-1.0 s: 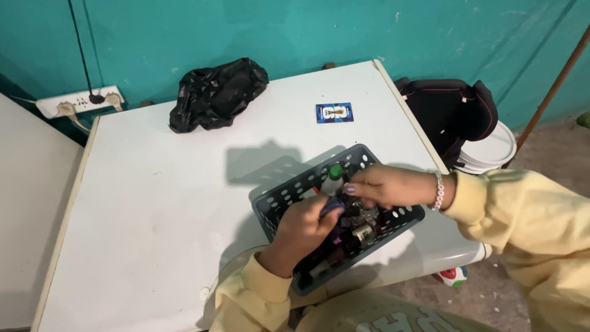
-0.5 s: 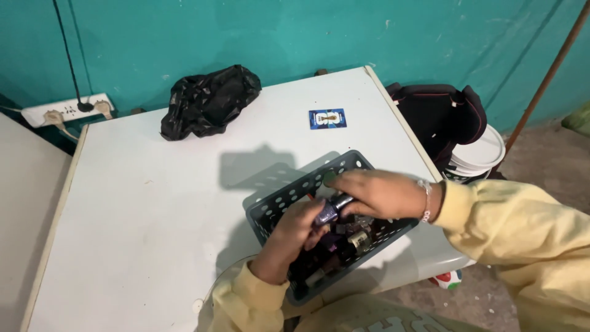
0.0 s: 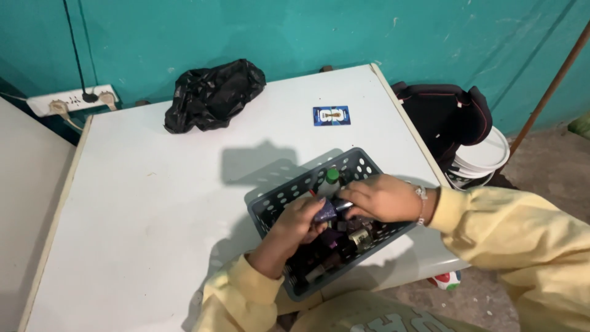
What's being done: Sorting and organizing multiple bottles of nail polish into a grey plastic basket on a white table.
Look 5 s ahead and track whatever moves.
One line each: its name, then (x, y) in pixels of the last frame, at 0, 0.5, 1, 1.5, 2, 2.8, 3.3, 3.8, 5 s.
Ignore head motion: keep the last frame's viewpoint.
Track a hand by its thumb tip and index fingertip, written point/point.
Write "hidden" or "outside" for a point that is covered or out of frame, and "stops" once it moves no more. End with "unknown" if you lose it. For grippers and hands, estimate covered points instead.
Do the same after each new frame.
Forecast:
dark purple nail polish bottle: (329, 209) (335, 208) (336, 214) (327, 217) (314, 207) (310, 212) (302, 208) stops
grey perforated plastic basket: (330, 222) (330, 222) (330, 222) (330, 222) (330, 222) (330, 222) (330, 222) (327, 213) (188, 189)
left hand: (321, 200)/(324, 212) (336, 224)/(329, 205) (331, 205)/(330, 217) (329, 220)/(328, 214) (315, 215)/(307, 210) (305, 228)/(305, 212) (271, 244)/(241, 219) (271, 244)/(251, 220) (211, 268)/(189, 260)
right hand: (350, 216)/(340, 193) (344, 192)/(364, 218) (354, 225)/(358, 207) (348, 216)/(357, 230) (363, 178)/(357, 195) (387, 171)/(390, 186) (423, 223)/(446, 203) (404, 218)/(392, 202) (252, 214)/(266, 202)

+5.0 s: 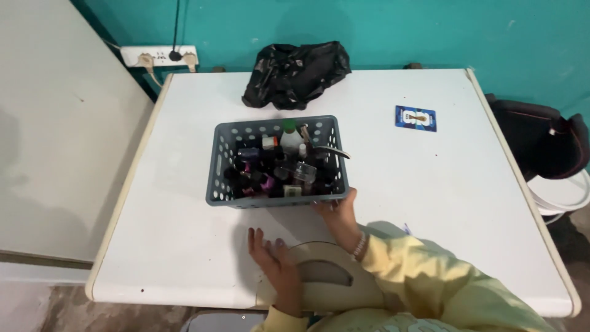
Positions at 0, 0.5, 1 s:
grey perforated plastic basket: (277, 162) (236, 144) (214, 121)
left hand: (277, 243)/(258, 230) (287, 238)/(277, 231) (287, 237)/(279, 233)
right hand: (319, 199)/(334, 191) (273, 177)/(296, 164) (247, 152)/(276, 130)

